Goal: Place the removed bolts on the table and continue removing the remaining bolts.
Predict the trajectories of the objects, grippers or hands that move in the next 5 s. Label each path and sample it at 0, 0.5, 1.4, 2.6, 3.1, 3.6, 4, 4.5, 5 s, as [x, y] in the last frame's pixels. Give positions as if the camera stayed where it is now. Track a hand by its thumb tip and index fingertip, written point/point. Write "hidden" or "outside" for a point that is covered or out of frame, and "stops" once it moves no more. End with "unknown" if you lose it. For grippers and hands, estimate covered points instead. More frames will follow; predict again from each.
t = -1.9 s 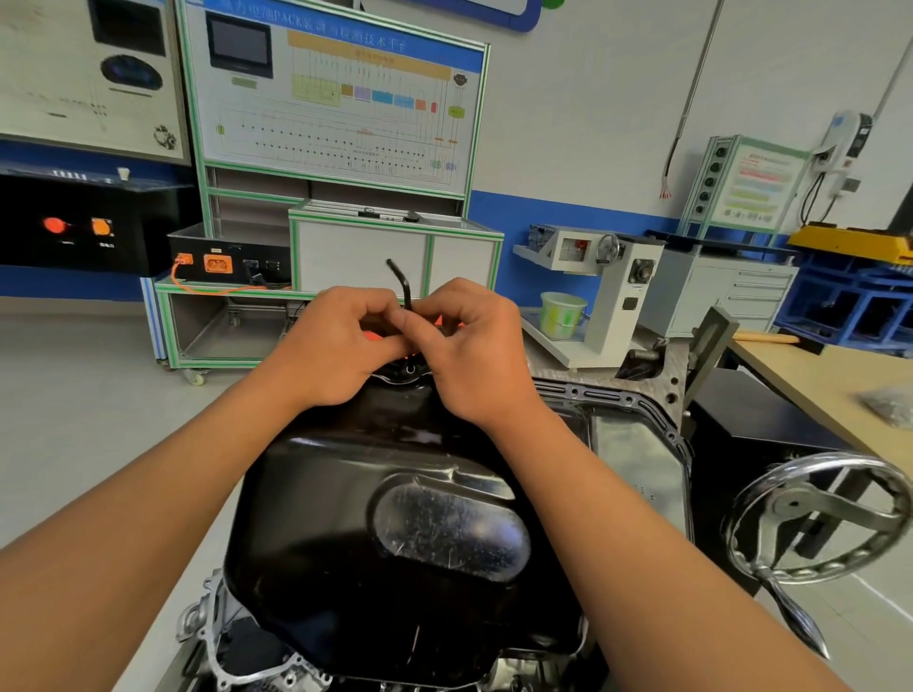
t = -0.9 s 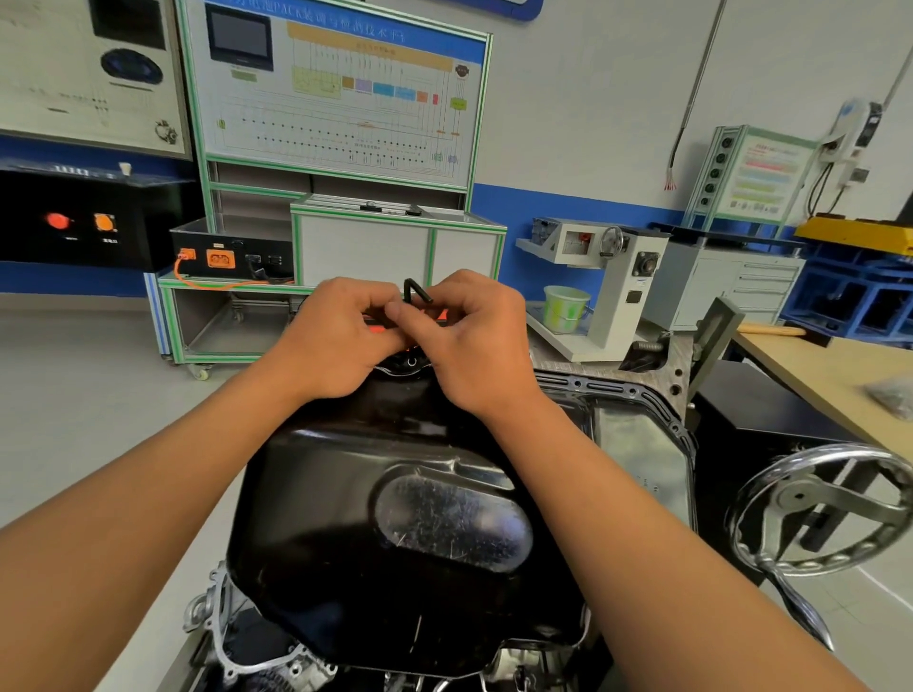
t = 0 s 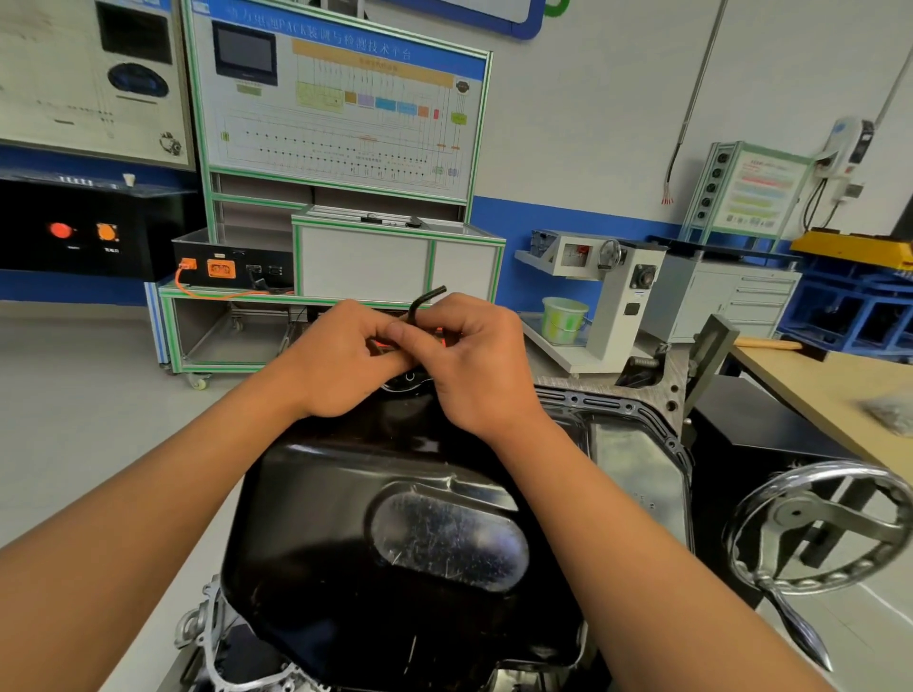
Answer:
black L-shaped hex key: [412, 314] [397, 322] [412, 312] [405, 332] [402, 323] [403, 314] [405, 312] [401, 320] [412, 320]
left hand: [430, 353]/[438, 356] [417, 353]/[421, 367] [421, 347]/[442, 340] [412, 366]/[421, 378] [424, 356]/[431, 362] [412, 346]/[417, 361] [409, 345]/[430, 340] [411, 350]/[405, 346] [406, 349]/[411, 359]
right hand: [395, 329]/[403, 332] [387, 337]/[397, 327] [407, 312]/[406, 332] [390, 330]/[384, 325] [395, 341]/[405, 333] [396, 327]/[397, 320] [404, 324]/[399, 318] [392, 329]/[403, 330] [395, 323]/[406, 335]

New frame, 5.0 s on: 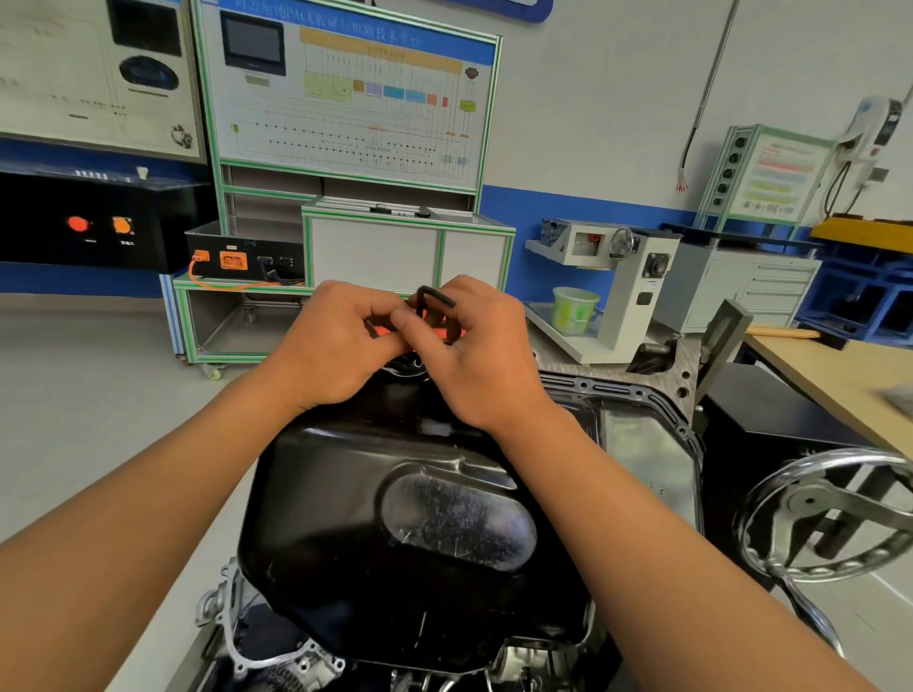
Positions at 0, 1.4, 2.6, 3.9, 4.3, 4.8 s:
black L-shaped hex key: [421, 305] [418, 292] [410, 303] [449, 317] [473, 316] outside
left hand: [414, 334]/[419, 344] [418, 335]/[436, 330] [408, 336]/[427, 336] [389, 367]/[438, 350] [387, 372]/[425, 364] [905, 415]/[899, 372]
right hand: [404, 308]/[414, 320] [411, 305]/[402, 317] [398, 310]/[406, 309] [472, 272]/[450, 291] [499, 264]/[481, 306] outside/[910, 406]

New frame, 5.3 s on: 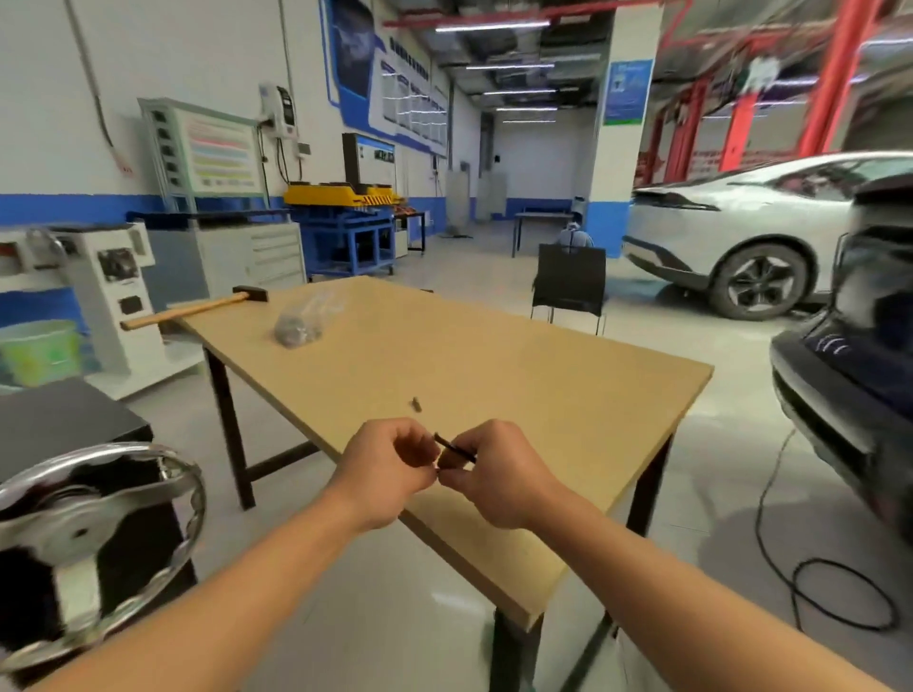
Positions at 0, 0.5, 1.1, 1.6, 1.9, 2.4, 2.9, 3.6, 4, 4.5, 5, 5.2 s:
black L-shaped hex key: [455, 448] [418, 432] [322, 390] hidden hidden hidden hidden hidden hidden hidden hidden hidden
left hand: [431, 474]/[436, 461] [382, 436]/[394, 428] [281, 437]/[295, 416] unknown
right hand: [440, 469]/[441, 468] [406, 445]/[408, 450] [323, 399]/[323, 427] unknown

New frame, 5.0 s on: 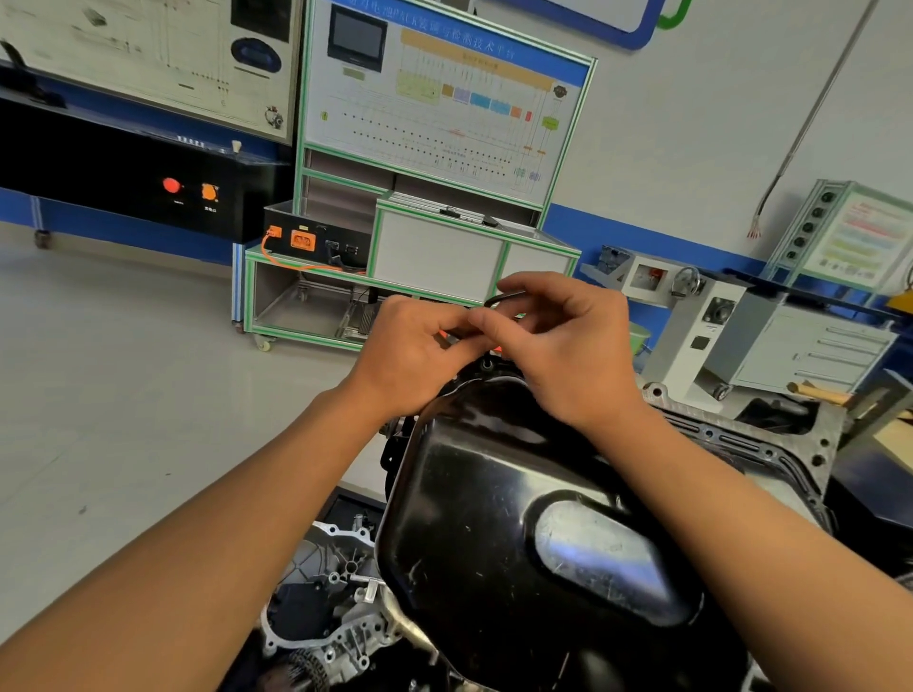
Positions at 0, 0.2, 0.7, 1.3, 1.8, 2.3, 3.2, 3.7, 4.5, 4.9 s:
left hand: [490, 334]/[495, 318] [485, 333]/[494, 321] [487, 345]/[494, 360] [490, 337]/[488, 373] [499, 329]/[504, 328] [495, 349]/[502, 345] [484, 344]/[491, 339] [492, 330]/[498, 312] [498, 337]/[508, 339] [491, 344]/[499, 342]
right hand: [475, 313]/[493, 292] [477, 300]/[493, 267] [468, 321]/[455, 261] [462, 334]/[450, 327] [504, 270]/[488, 275] [451, 289]/[469, 310] [439, 317]/[464, 321] [507, 264]/[484, 300] [486, 272]/[488, 328] [452, 329]/[471, 328]

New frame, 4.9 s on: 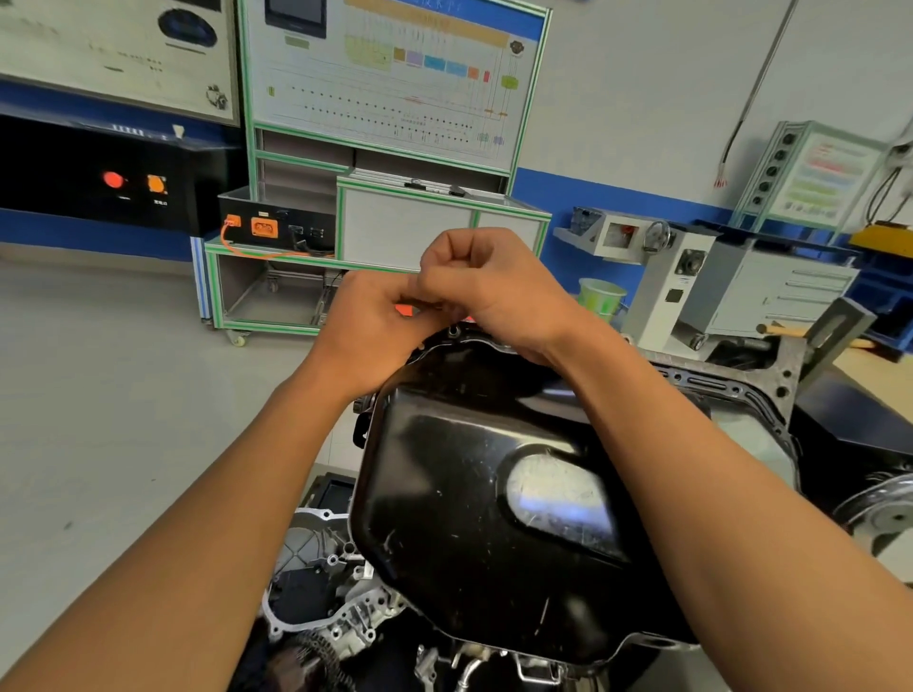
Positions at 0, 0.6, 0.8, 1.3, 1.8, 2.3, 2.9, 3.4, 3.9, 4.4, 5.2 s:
black L-shaped hex key: [453, 275] [463, 273] [461, 272] [458, 267] [444, 257] hidden hidden [442, 263] [449, 276] [454, 278] [464, 281]
left hand: [454, 309]/[461, 305] [460, 302]/[473, 285] [463, 311]/[470, 300] [458, 311]/[463, 297] [460, 315]/[470, 301] [465, 313]/[490, 315] [472, 320]/[482, 335] [455, 299]/[466, 303] [458, 316]/[465, 328] [453, 305]/[447, 329] [471, 315]/[474, 325]
right hand: [411, 297]/[428, 293] [446, 188]/[431, 254] [401, 209]/[424, 276] [425, 221]/[447, 287] [431, 233]/[466, 288] [445, 234]/[487, 286] [427, 225]/[477, 298] [455, 239]/[437, 251] [419, 221]/[436, 260] [429, 271]/[423, 263] [410, 238]/[425, 271]

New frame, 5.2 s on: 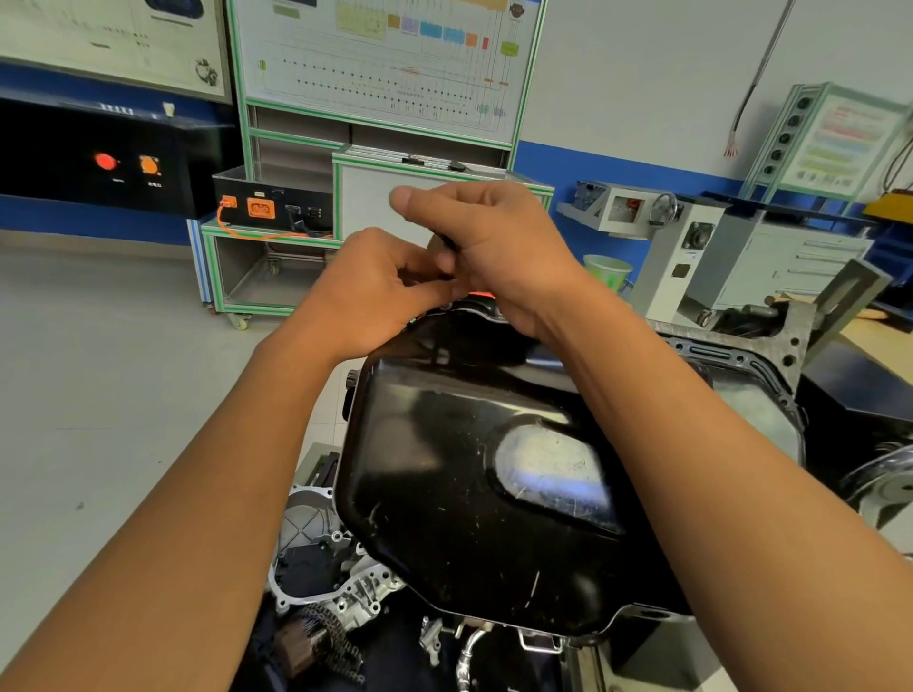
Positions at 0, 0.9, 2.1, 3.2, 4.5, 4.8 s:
black L-shaped hex key: [451, 245] hidden [427, 231] [445, 242] [440, 229] [451, 260]
left hand: [460, 283]/[462, 293] [437, 268]/[438, 281] [444, 274]/[425, 306] [462, 266]/[470, 281] [453, 277]/[482, 282] [445, 280]/[471, 266]
right hand: [390, 199]/[409, 236] [397, 221]/[408, 229] [433, 191]/[418, 187] [459, 167]/[443, 177] [403, 181]/[431, 240] [405, 202]/[434, 246]

